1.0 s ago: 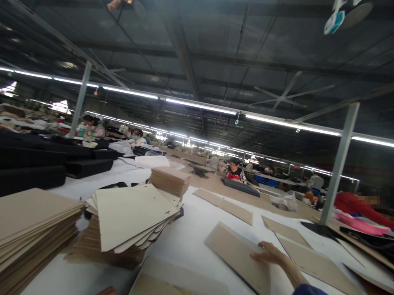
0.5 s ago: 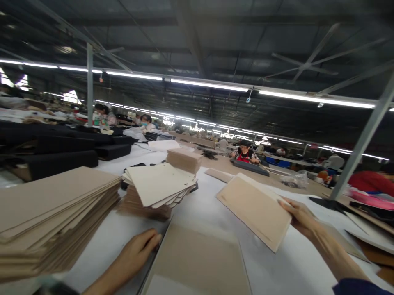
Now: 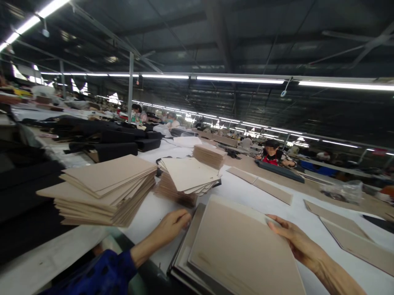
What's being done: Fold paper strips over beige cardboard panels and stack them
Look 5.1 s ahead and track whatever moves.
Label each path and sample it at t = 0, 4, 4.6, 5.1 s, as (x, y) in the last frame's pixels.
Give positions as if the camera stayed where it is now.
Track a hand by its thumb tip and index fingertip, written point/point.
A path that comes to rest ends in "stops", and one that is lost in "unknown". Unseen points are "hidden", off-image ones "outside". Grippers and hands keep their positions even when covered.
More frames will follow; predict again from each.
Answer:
beige cardboard panel: (243, 254) (227, 258) stops
left hand: (190, 213)/(188, 226) (199, 216)/(197, 214) (193, 226)/(199, 209) (198, 223)/(192, 229)

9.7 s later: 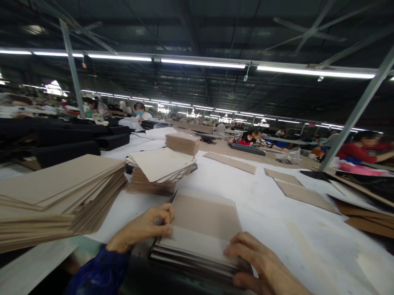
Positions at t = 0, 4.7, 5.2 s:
beige cardboard panel: (306, 197) (271, 205) (265, 198)
right hand: (240, 278)/(226, 261) (287, 197)/(288, 200) unknown

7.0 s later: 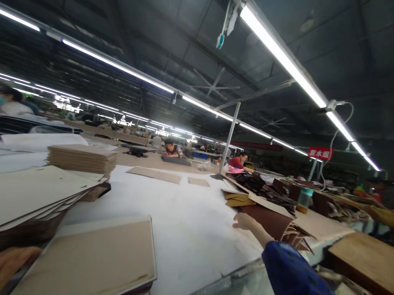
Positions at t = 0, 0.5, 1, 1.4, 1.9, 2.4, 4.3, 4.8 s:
off-white paper strip: (247, 234) (245, 235) (208, 205) (94, 248) (76, 257) (88, 257) outside outside
right hand: (231, 219)/(234, 219) (240, 222)/(241, 225) (195, 197)/(201, 202) (70, 257)/(78, 251) (123, 250)/(132, 246) (163, 220)/(161, 215) unknown

